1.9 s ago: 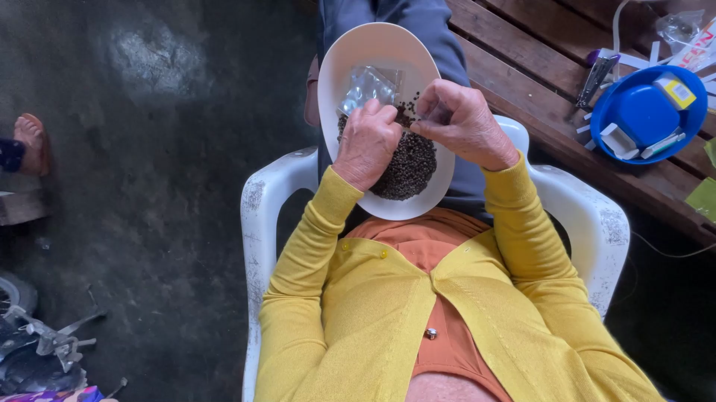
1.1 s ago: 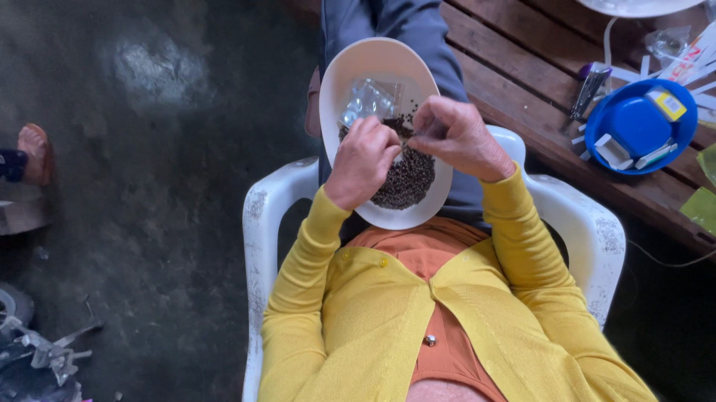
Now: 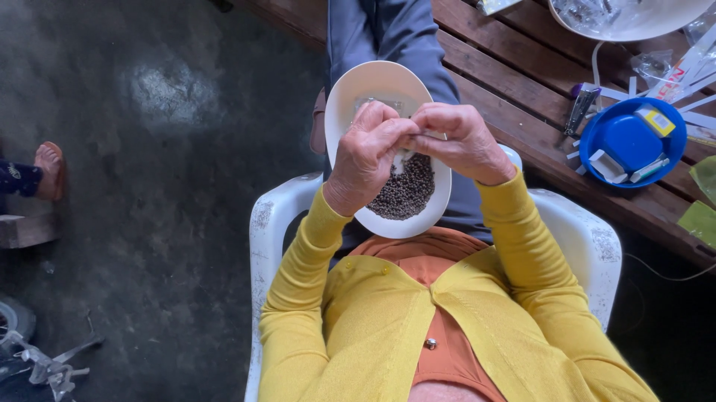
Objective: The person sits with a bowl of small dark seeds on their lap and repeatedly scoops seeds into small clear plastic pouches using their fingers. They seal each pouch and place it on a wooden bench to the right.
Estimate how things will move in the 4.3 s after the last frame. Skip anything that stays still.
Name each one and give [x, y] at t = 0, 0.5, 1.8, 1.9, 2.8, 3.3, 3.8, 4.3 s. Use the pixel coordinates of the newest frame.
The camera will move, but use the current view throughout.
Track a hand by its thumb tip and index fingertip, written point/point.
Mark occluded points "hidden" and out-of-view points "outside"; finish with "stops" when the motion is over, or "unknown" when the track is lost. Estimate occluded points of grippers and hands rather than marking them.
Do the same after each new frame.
small clear plastic pouch: [405, 147] [407, 148] [409, 164] stops
left hand: [413, 130]/[417, 133] [406, 130]/[412, 132] [410, 149]/[406, 144] [411, 154]/[407, 148] [403, 153]/[404, 142] [403, 162]/[404, 142] [383, 141]/[404, 146] [410, 157]/[404, 155]
right hand: [401, 145]/[405, 141] [413, 142]/[413, 140] [413, 157]/[411, 149] [413, 158]/[412, 150] [413, 155]/[407, 143] [418, 149]/[415, 145] [419, 155]/[415, 155] [424, 139]/[412, 146]

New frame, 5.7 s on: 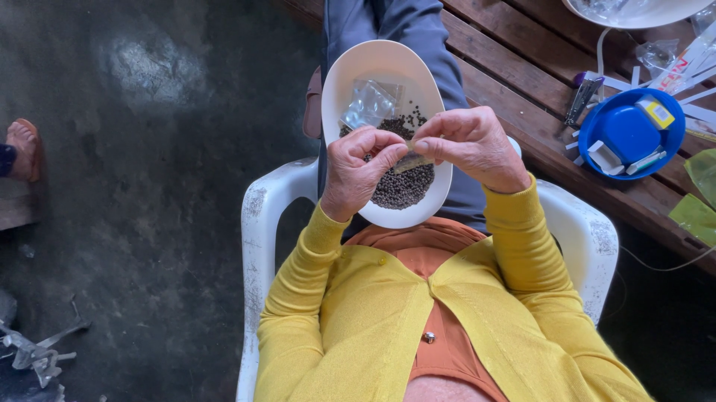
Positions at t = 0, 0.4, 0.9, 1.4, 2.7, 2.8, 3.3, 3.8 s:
small clear plastic pouch: [411, 156] [412, 157] [407, 149] [409, 144] [411, 133] [410, 132] [549, 1] hidden
left hand: [407, 145]/[405, 140] [410, 145]/[408, 145] [390, 137]/[389, 146] [403, 126]/[403, 127] [406, 125]/[410, 127] [403, 125]/[407, 128] [363, 118]/[367, 121] [347, 113]/[352, 115]
right hand: [414, 148]/[413, 142] [413, 147]/[413, 145] [412, 141]/[412, 141] [415, 133]/[415, 135] [416, 122]/[412, 126] [415, 122]/[412, 127] [570, 3]/outside outside

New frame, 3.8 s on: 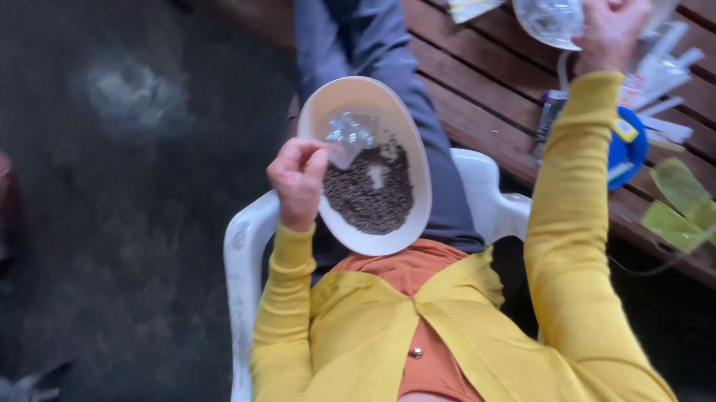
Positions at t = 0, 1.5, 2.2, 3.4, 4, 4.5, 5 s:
small clear plastic pouch: [351, 133] [346, 134] [354, 149] [361, 173] [356, 167] [357, 159] [364, 157]
left hand: [321, 148]/[326, 150] [317, 156]/[318, 156] [323, 147]/[334, 143] [362, 153]/[354, 164] [368, 167]/[333, 133] [371, 167]/[356, 172] [351, 165]/[364, 170]
right hand: outside [361, 122]/[365, 120] [377, 147]/[375, 150] [368, 174]/[365, 165] [366, 177]/[359, 154] [364, 177]/[361, 144] [379, 155]/[379, 145]

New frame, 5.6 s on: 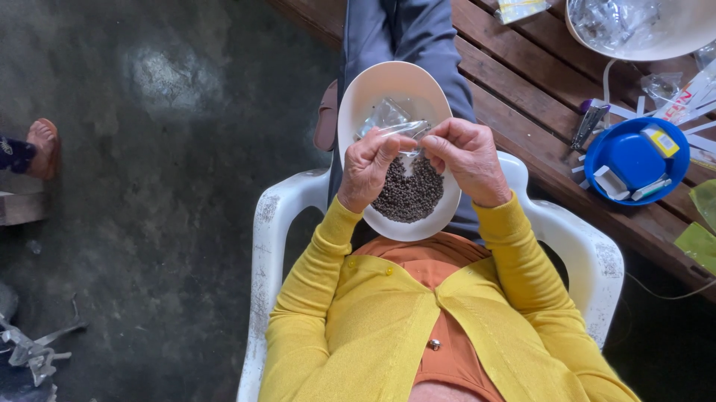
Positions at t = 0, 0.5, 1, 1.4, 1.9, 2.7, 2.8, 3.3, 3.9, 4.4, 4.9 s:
small clear plastic pouch: [407, 136] [415, 142] [415, 147] [414, 139] [419, 147] [438, 144] [437, 145] [433, 142] [424, 142] [426, 153] [420, 154]
left hand: [394, 138]/[415, 137] [415, 150]/[439, 154] [414, 147]/[420, 149] [407, 145]/[415, 152] [421, 148]/[429, 145] [416, 174]/[410, 166] [414, 180]/[407, 165] [414, 179]/[403, 168] [410, 171]/[407, 168] [406, 165]/[404, 168] [419, 149]/[425, 144]
right hand: [424, 138]/[423, 141] [415, 164]/[420, 118] [416, 166]/[425, 114] [421, 168]/[424, 110] [419, 157]/[421, 146] [436, 147]/[439, 141] [433, 149]/[434, 141] [428, 149]/[435, 138] [421, 157]/[427, 146] [419, 169]/[417, 150] [418, 168]/[418, 154]

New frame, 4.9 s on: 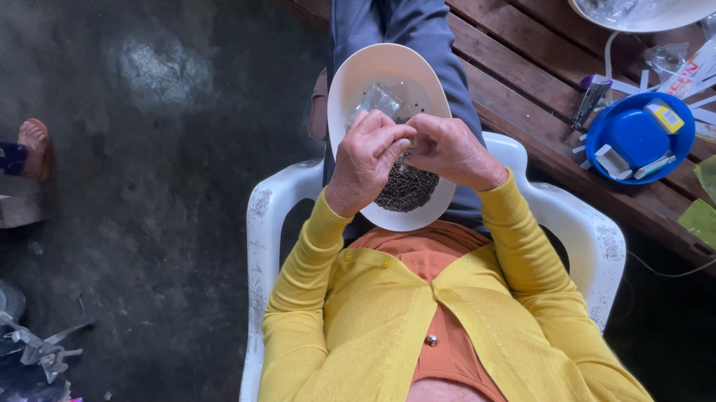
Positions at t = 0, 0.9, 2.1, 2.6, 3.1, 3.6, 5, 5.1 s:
small clear plastic pouch: [412, 142] [426, 131] [421, 130] [416, 131] [414, 140] [413, 137] [400, 128] [399, 131]
left hand: [409, 137]/[416, 131] [412, 159]/[409, 165] [391, 158]/[384, 162] [397, 161]/[393, 166] [407, 135]/[414, 131] [398, 126]/[405, 119] [384, 120]/[394, 116] [383, 119]/[394, 118]
right hand: [412, 156]/[411, 141] [422, 142]/[420, 121] [422, 142]/[418, 124] [421, 145]/[418, 126] [415, 150]/[417, 137] [413, 151]/[415, 136] [413, 147]/[405, 104] [420, 148]/[411, 99]

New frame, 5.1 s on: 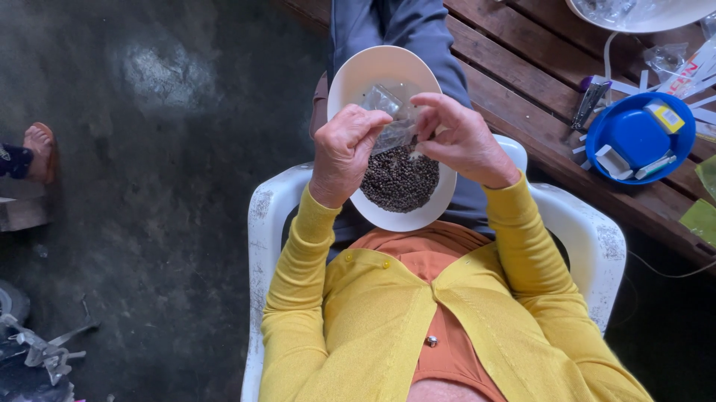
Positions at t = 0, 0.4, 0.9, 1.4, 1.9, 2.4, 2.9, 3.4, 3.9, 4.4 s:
small clear plastic pouch: [397, 132] [396, 130] [412, 135] [413, 135] [421, 132] [426, 138] [417, 140] [419, 138] [427, 132] [423, 131]
left hand: [381, 119]/[392, 119] [382, 121]/[395, 118] [406, 120]/[409, 116] [412, 130]/[407, 128] [413, 181]/[407, 163] [419, 168]/[406, 161] [412, 134]/[403, 139] [407, 132]/[406, 132] [424, 171]/[418, 160] [409, 165]/[397, 161]
right hand: [419, 149]/[410, 100] [410, 156]/[409, 93] [406, 142]/[407, 120] [405, 138]/[413, 133] [414, 134]/[426, 125] [411, 149]/[420, 133] [404, 153]/[413, 138] [408, 150]/[419, 134] [415, 142]/[424, 128] [415, 144]/[423, 130]

